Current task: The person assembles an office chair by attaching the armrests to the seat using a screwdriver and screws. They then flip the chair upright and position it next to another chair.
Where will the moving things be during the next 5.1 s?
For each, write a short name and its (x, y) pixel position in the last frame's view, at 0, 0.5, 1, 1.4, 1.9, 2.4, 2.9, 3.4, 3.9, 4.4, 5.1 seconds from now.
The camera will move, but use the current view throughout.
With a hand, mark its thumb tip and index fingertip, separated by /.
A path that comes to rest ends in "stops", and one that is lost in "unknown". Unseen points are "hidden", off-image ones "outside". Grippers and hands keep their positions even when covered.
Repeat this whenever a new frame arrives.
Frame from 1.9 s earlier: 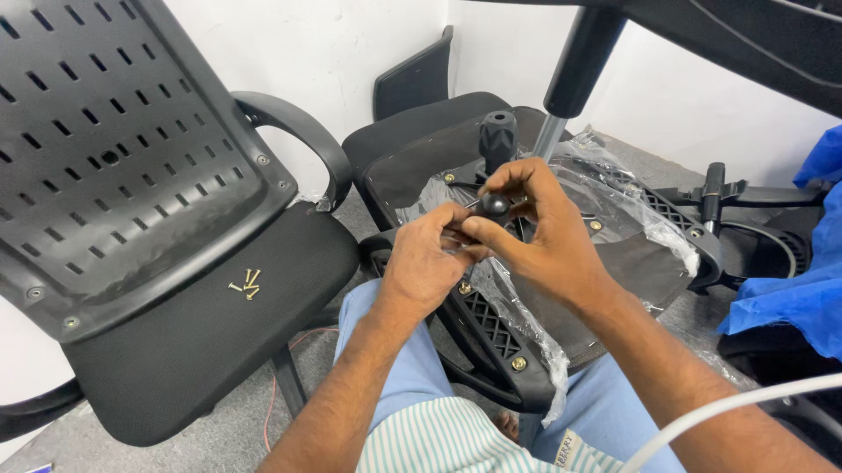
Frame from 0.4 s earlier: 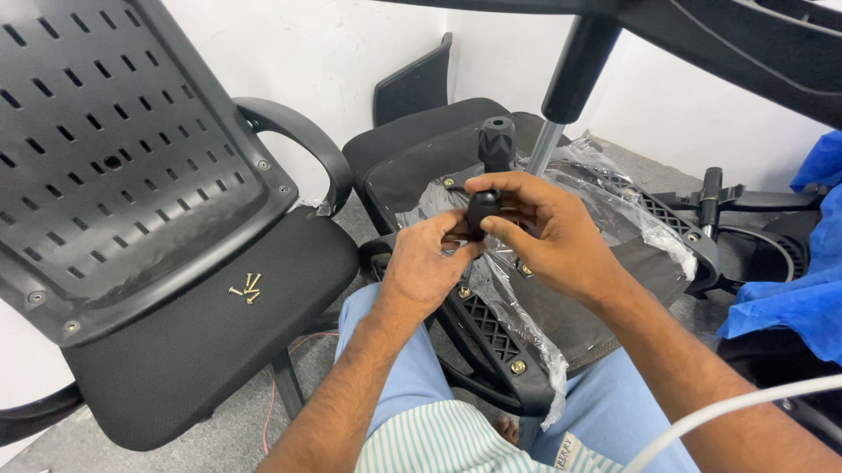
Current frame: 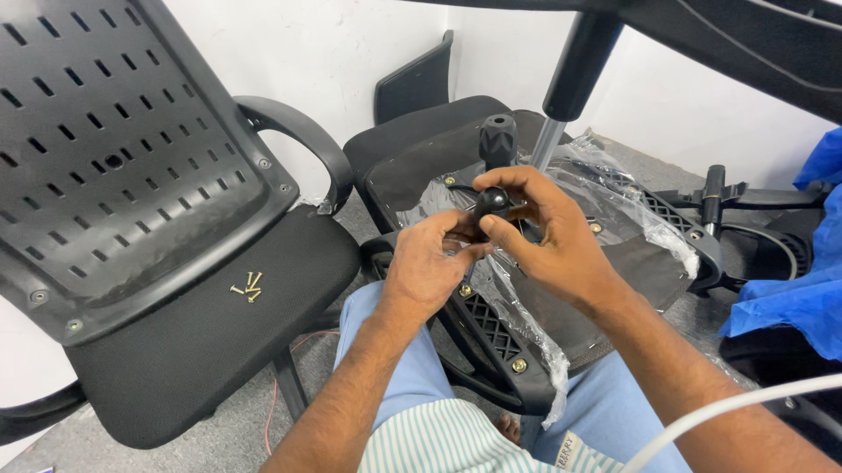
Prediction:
black-handled screwdriver: (487, 210) (490, 209) (480, 211) (485, 213) (478, 215) (476, 219) (480, 222) (476, 224) (483, 219) stops
left hand: (493, 245)/(485, 222) (495, 250)/(482, 221) (478, 246)/(477, 197) (483, 250)/(481, 227) (485, 251)/(474, 233) (487, 252)/(466, 226) (482, 256)/(469, 230) (486, 253)/(475, 236) (489, 252)/(479, 233) (488, 251)/(473, 229) (491, 253)/(474, 223)
right hand: (484, 226)/(481, 183) (467, 231)/(489, 188) (479, 232)/(483, 184) (482, 233)/(484, 189) (480, 236)/(469, 192) (482, 237)/(472, 191) (476, 242)/(488, 198) (477, 243)/(468, 190) (481, 240)/(487, 190) (474, 237)/(487, 194) (469, 236)/(491, 196)

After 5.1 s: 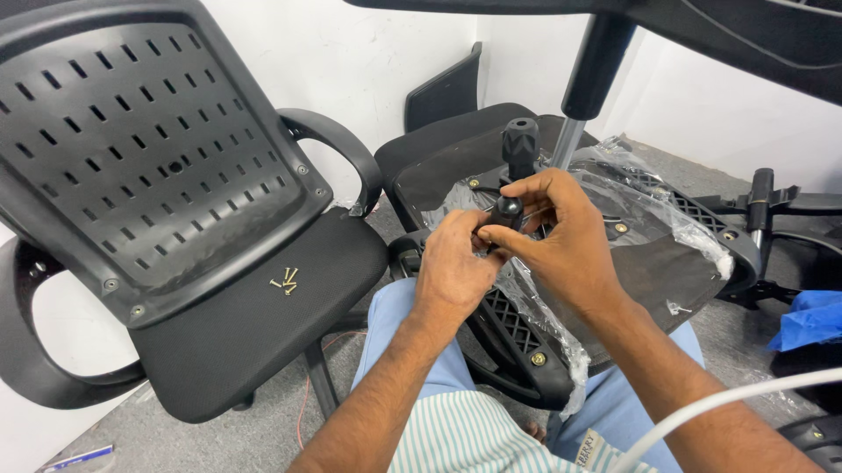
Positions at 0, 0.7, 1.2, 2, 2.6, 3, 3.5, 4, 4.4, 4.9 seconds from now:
left hand: (509, 251)/(493, 222) (508, 249)/(493, 228) (510, 249)/(499, 220) (510, 240)/(497, 212) (511, 239)/(499, 212) (514, 237)/(509, 214) (501, 237)/(499, 216) stops
right hand: (486, 233)/(508, 194) (486, 236)/(512, 199) (490, 233)/(508, 192) (493, 227)/(507, 190) (488, 219)/(520, 189) (505, 216)/(506, 187) (500, 224)/(489, 180) (481, 226)/(489, 182) (493, 225)/(490, 180) (503, 223)/(494, 177)

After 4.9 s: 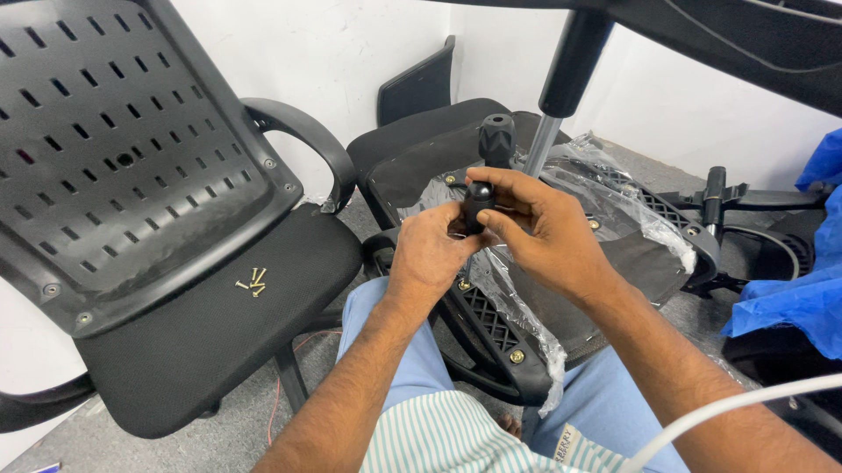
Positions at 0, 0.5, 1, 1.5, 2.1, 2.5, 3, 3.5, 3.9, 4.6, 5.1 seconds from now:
right hand: (482, 219)/(473, 172) (470, 216)/(502, 182) (479, 222)/(501, 186) (483, 225)/(489, 181) (473, 225)/(488, 181) (472, 225)/(482, 182) stops

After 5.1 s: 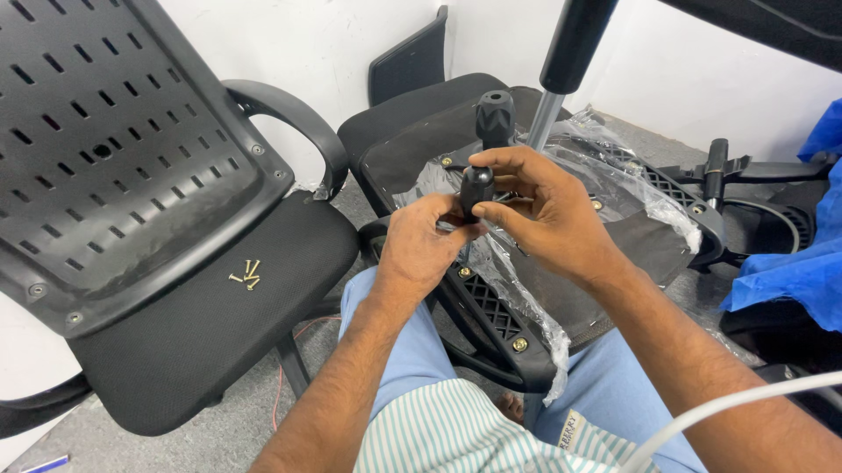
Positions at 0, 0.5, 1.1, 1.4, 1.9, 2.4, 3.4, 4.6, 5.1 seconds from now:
black-handled screwdriver: (475, 193) (482, 192) (486, 190) (476, 196) (478, 190) (481, 196) (482, 202) (482, 200) (492, 198)
left hand: (484, 226)/(474, 212) (485, 232)/(477, 216) (485, 232)/(476, 204) (481, 227)/(474, 210) (477, 227)/(472, 210) (489, 230)/(477, 210) (488, 232)/(469, 205) (480, 223)/(475, 194) (497, 240)/(471, 205)
right hand: (480, 214)/(474, 162) (472, 215)/(492, 168) (469, 210)/(496, 165) (481, 209)/(472, 169) (497, 206)/(487, 162) (483, 209)/(489, 169) (483, 193)/(496, 172) (497, 211)/(471, 168) (475, 209)/(504, 176)

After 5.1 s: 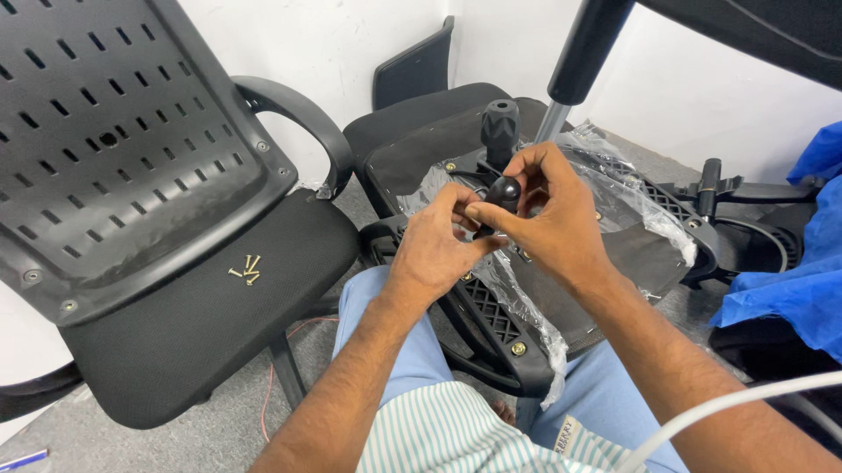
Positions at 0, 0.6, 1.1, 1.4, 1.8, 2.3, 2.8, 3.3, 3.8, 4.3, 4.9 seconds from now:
black-handled screwdriver: (499, 201) (485, 196) (490, 199) (494, 201) (478, 198) stops
left hand: (502, 243)/(478, 208) (491, 232)/(479, 208) (486, 230)/(490, 205) (489, 236)/(485, 211) (487, 233)/(481, 211) (484, 230)/(481, 221) (485, 229)/(474, 216) (479, 228)/(482, 218) (488, 236)/(474, 221) stops
right hand: (482, 212)/(511, 180) (477, 213)/(492, 172) (481, 216)/(499, 177) (474, 216)/(508, 179) (482, 215)/(480, 172) (483, 213)/(472, 167) (475, 211)/(471, 157) (472, 210)/(479, 171) (469, 214)/(469, 166) (488, 217)/(461, 167) (468, 218)/(477, 173)

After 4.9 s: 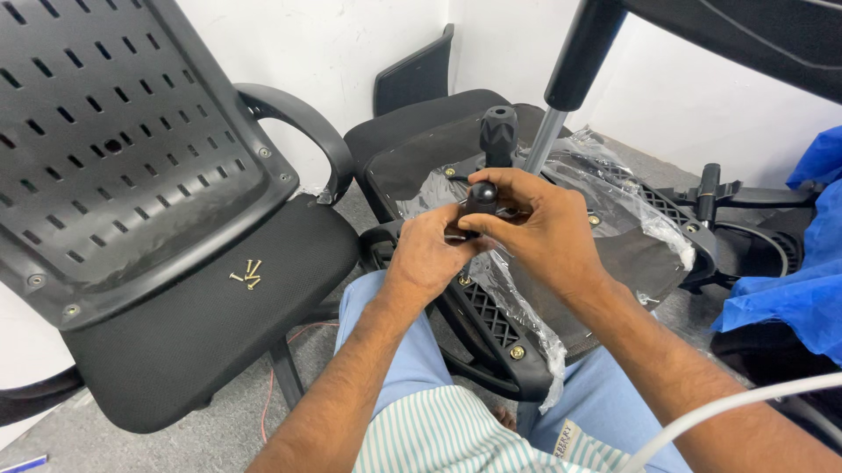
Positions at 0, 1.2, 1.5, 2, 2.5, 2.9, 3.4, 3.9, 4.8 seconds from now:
black-handled screwdriver: (480, 204) (480, 210) (475, 219) (471, 219) (481, 220) (492, 214) (491, 213) (478, 208) (482, 199)
left hand: (491, 243)/(474, 229) (487, 239)/(484, 224) (497, 249)/(473, 225) (490, 236)/(478, 229) (492, 240)/(487, 227) (497, 244)/(496, 230) (500, 248)/(494, 242) (479, 248)/(478, 245) (485, 233)/(486, 222)
right hand: (467, 223)/(476, 179) (488, 223)/(474, 175) (486, 229)/(477, 182) (480, 229)/(462, 189) (486, 229)/(480, 185) (487, 223)/(495, 179) (488, 225)/(470, 180) (466, 220)/(462, 180) (477, 210)/(470, 174)

